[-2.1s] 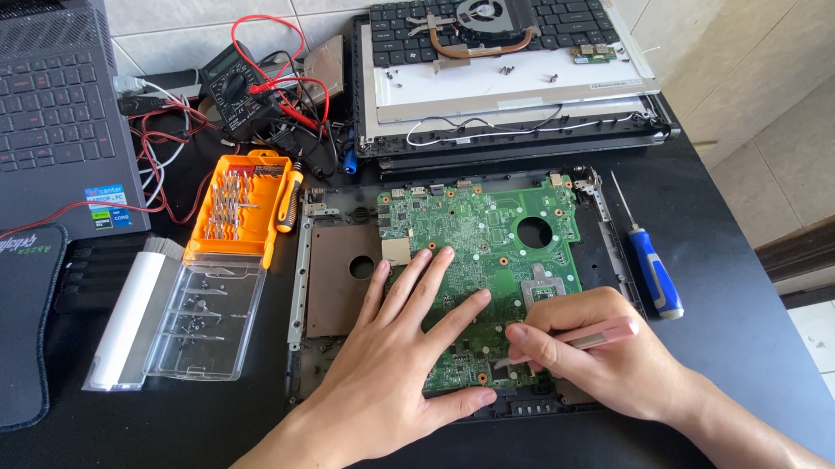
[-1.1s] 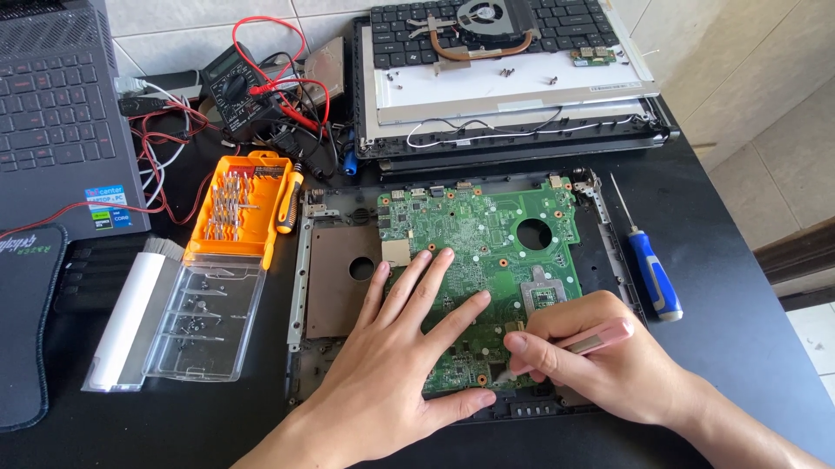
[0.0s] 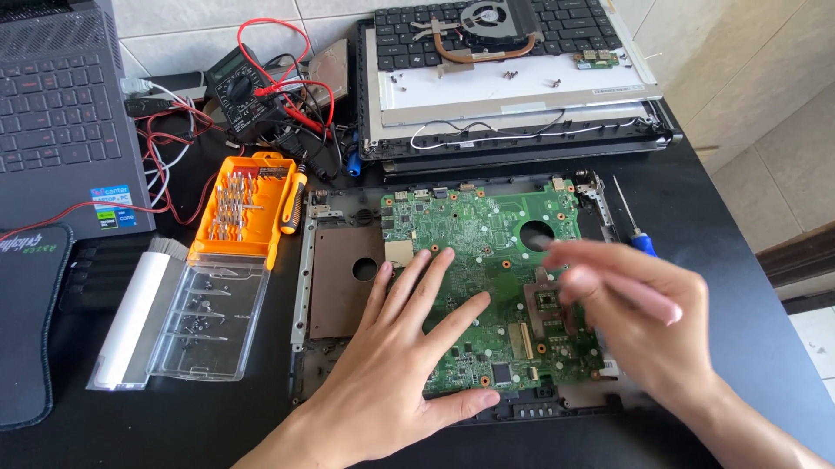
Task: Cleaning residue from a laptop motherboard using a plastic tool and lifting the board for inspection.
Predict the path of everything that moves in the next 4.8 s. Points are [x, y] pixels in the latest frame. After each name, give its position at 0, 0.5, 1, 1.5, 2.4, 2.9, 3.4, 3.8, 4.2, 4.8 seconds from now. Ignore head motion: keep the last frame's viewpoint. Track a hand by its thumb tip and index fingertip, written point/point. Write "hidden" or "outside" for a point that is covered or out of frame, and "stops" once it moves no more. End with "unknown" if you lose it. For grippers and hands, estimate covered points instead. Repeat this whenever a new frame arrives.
green laptop motherboard: [487, 288] [490, 289] [487, 290] [486, 290] [485, 292] [486, 288] [497, 284] [507, 278] [510, 291] [505, 317]
pink-handled scraper tool: [620, 284] [640, 272] [638, 271] [645, 270] [648, 257] [651, 256] [663, 265] [680, 262] [685, 266] [678, 261]
left hand: [497, 395]/[491, 296] [441, 308]/[427, 249] [436, 306]/[431, 259] [436, 310]/[431, 262] [432, 307]/[430, 263] [410, 295]/[422, 269] [376, 274]/[365, 232] [351, 269]/[363, 226] [390, 281]/[402, 251] [394, 290]/[400, 306]
right hand: [564, 270]/[549, 254] [602, 243]/[575, 217] [603, 240]/[578, 214] [606, 236]/[578, 216] [588, 248]/[597, 233] [584, 257]/[618, 249] [593, 251]/[630, 256] [611, 237]/[651, 250] [615, 237]/[653, 255] [611, 236]/[643, 258]

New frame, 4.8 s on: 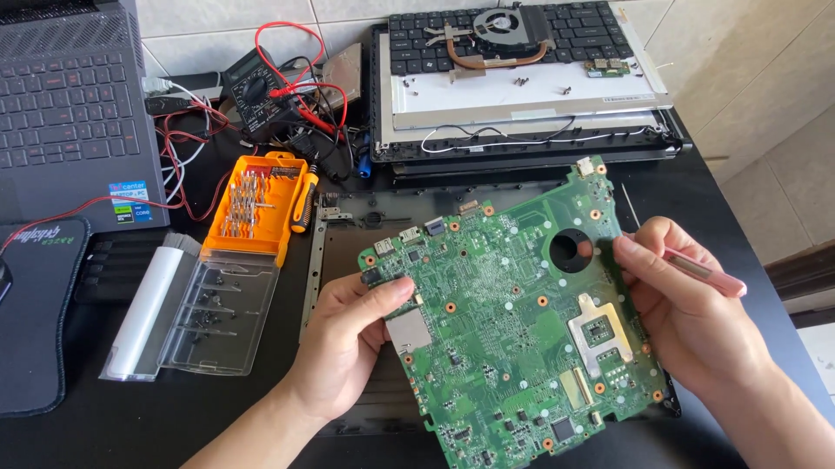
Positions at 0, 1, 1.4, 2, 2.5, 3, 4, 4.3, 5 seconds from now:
green laptop motherboard: [514, 318] [510, 236] [509, 249] [509, 268] [507, 272] stops
pink-handled scraper tool: [688, 267] [678, 261] [664, 259] [645, 265] [637, 265] [670, 265] [560, 345] [559, 352] [560, 355]
left hand: [406, 288]/[411, 304] [384, 275]/[420, 272] [401, 275]/[407, 271] [421, 297]/[396, 305] [428, 303]/[389, 324] [430, 300]/[397, 290] [450, 318]/[446, 278] stops
right hand: [621, 241]/[652, 264] [630, 242]/[625, 212] [622, 242]/[610, 213] [596, 256]/[599, 243] [585, 264]/[587, 243] [641, 233]/[624, 216] [514, 322]/[505, 350] [510, 326]/[508, 369] [509, 331]/[506, 372]

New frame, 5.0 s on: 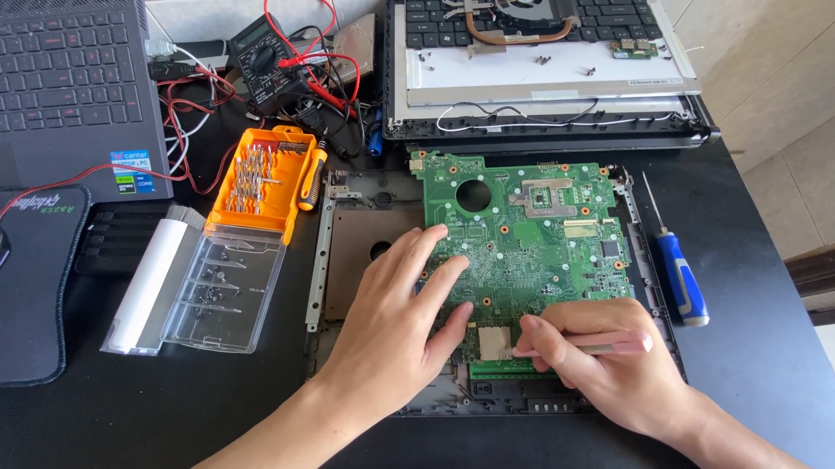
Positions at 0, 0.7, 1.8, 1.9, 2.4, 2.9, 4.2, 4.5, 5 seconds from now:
pink-handled scraper tool: [582, 347] [585, 342] [589, 333] [587, 338] [591, 332] [589, 337] [585, 347] [582, 353] [582, 342]
right hand: [528, 320]/[522, 362] [532, 315]/[529, 358] [540, 307]/[538, 354] [537, 314]/[541, 364] [545, 308]/[536, 349] [539, 311]/[532, 354] [530, 326]/[519, 362] [523, 334]/[535, 382] [524, 328]/[510, 349]

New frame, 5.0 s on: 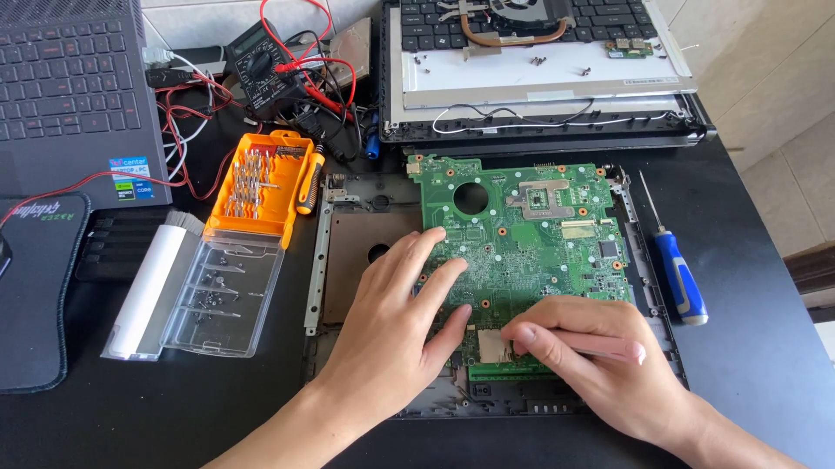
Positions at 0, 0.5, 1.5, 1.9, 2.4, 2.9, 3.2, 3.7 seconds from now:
pink-handled scraper tool: [577, 343] [570, 352] [570, 347] [571, 348] [580, 349] [585, 337] [587, 335] [591, 331]
right hand: [518, 329]/[506, 350] [511, 348]/[499, 359] [516, 348]/[494, 345] [513, 347]/[493, 350] [518, 337]/[529, 374] [530, 316]/[515, 347] [531, 315]/[517, 349] [539, 309]/[521, 345]

